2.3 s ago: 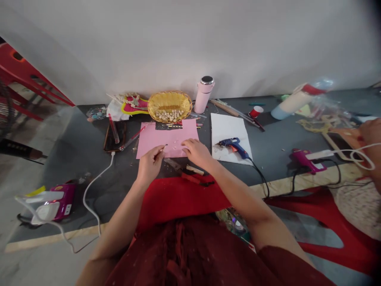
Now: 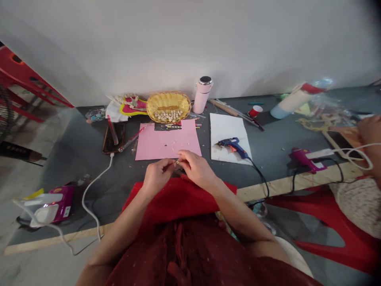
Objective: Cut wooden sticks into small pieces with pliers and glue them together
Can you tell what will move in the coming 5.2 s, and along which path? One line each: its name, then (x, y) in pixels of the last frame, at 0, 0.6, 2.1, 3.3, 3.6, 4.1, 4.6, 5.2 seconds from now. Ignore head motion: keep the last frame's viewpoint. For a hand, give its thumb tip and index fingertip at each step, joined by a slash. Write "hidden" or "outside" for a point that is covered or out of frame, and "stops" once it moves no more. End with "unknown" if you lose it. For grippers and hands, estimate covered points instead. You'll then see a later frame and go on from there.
red-handled cutting pliers: (186, 172) (186, 172) (186, 172) (204, 154) (193, 158) (193, 155) (198, 149) (180, 156)
small wooden stick assembly: (175, 162) (175, 163) (166, 159) (162, 147) (167, 148) (167, 150) (174, 153) (181, 159)
left hand: (174, 165)/(176, 165) (174, 165)/(176, 164) (166, 162)/(168, 160) (162, 150)/(164, 149) (167, 149)/(169, 149) (168, 151)/(169, 151) (175, 155)/(176, 157) (182, 160)/(183, 162)
right hand: (182, 163)/(176, 154) (182, 163)/(175, 157) (181, 143)/(178, 142) (197, 168)/(196, 162) (196, 169)/(195, 168) (192, 166)/(194, 167) (191, 160)/(195, 160) (180, 165)/(177, 165)

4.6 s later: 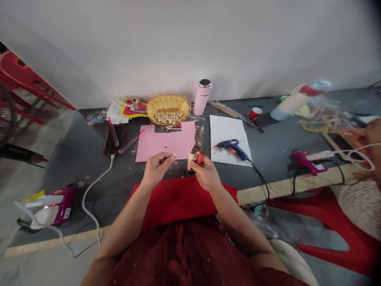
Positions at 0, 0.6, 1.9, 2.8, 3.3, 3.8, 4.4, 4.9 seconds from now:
red-handled cutting pliers: (197, 151) (180, 158) (178, 156) (193, 157) (190, 160) (184, 166) stops
small wooden stick assembly: (174, 156) (181, 161) (180, 161) (168, 153) stops
left hand: (174, 157)/(175, 159) (181, 163)/(182, 165) (179, 162)/(181, 164) (168, 154)/(169, 153) (168, 153)/(169, 153) (167, 153)/(170, 155) (168, 155)/(171, 157) (168, 155)/(170, 158)
right hand: (190, 163)/(195, 162) (180, 167)/(177, 168) (180, 175)/(176, 174) (196, 172)/(192, 165) (195, 173)/(188, 168) (188, 178)/(182, 173) (187, 177)/(185, 176) (185, 177)/(187, 162)

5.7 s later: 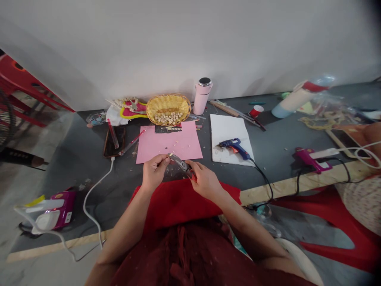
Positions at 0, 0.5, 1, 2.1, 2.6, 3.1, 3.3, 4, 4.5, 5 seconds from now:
left hand: (169, 158)/(173, 161) (168, 158)/(173, 161) (170, 158)/(173, 162) (171, 158)/(175, 159) (171, 159)/(175, 158) (171, 159)/(175, 161) (172, 159)/(175, 159) (171, 159)/(175, 159) (165, 154)/(168, 154) (170, 157)/(172, 155)
right hand: (192, 176)/(186, 163) (191, 176)/(185, 163) (191, 176)/(186, 165) (192, 175)/(187, 162) (192, 175)/(187, 163) (192, 176)/(187, 164) (191, 175)/(187, 165) (191, 174)/(187, 166) (186, 175)/(188, 161) (192, 143)/(189, 140)

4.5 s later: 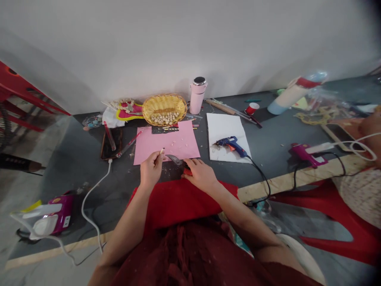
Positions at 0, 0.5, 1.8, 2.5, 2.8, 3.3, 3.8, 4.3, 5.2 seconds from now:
red-handled cutting pliers: (182, 165) (208, 167) stops
small wooden stick assembly: (162, 151) (166, 154) (168, 154) (168, 154) (169, 155) (169, 154) (174, 151) (174, 154) (174, 155)
tiny cut wooden piece: hidden hidden hidden hidden (180, 147) (172, 155) (179, 152) (176, 154) (176, 154)
left hand: (162, 155)/(165, 154) (167, 157)/(169, 156) (167, 158)/(169, 156) (168, 159)/(170, 155) (168, 158)/(170, 156) (167, 157)/(168, 154) (174, 154)/(175, 152) (174, 157)/(175, 156) (174, 157)/(175, 156)
right hand: (184, 175)/(185, 160) (189, 142)/(187, 140) (188, 141)/(184, 140) (184, 147)/(182, 146) (183, 148)/(180, 148) (174, 156)/(172, 157) (181, 151)/(179, 152) (178, 154)/(176, 155) (177, 154)/(176, 157)

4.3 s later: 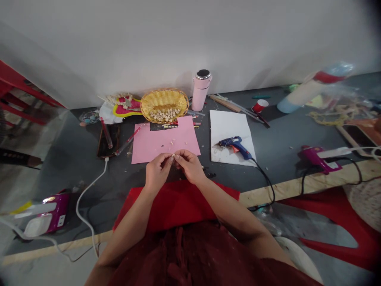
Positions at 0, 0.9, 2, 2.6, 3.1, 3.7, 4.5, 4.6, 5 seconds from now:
red-handled cutting pliers: (208, 172) (208, 172) (208, 172) (208, 172) (208, 172) (208, 172) (208, 172) (208, 172) (183, 169)
right hand: (176, 156)/(174, 156) (175, 156)/(174, 158) (175, 156)/(174, 158) (175, 156)/(174, 159) (176, 156)/(174, 159) (192, 148)/(187, 144) (189, 153)/(187, 154) (189, 154)/(187, 154) (186, 167)/(187, 164)

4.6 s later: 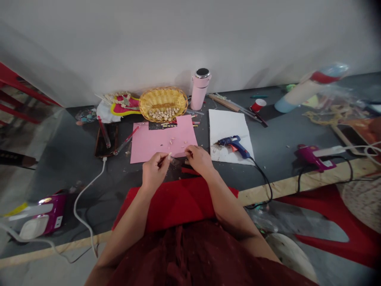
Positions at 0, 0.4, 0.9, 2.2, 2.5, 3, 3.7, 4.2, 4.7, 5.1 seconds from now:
red-handled cutting pliers: (186, 167) (183, 167) (183, 165) stops
small wooden stick assembly: (170, 155) (168, 154) (168, 153) (162, 152) (164, 153) (166, 152) (165, 154) stops
left hand: (169, 158)/(170, 157) (168, 157)/(169, 156) (168, 157)/(169, 157) (162, 154)/(165, 154) (164, 156)/(167, 157) stops
right hand: (188, 153)/(186, 153) (185, 166)/(186, 164) (184, 170)/(186, 166) (189, 173)/(185, 169) (190, 174)/(185, 163) (190, 172)/(183, 160) (189, 172)/(181, 159) stops

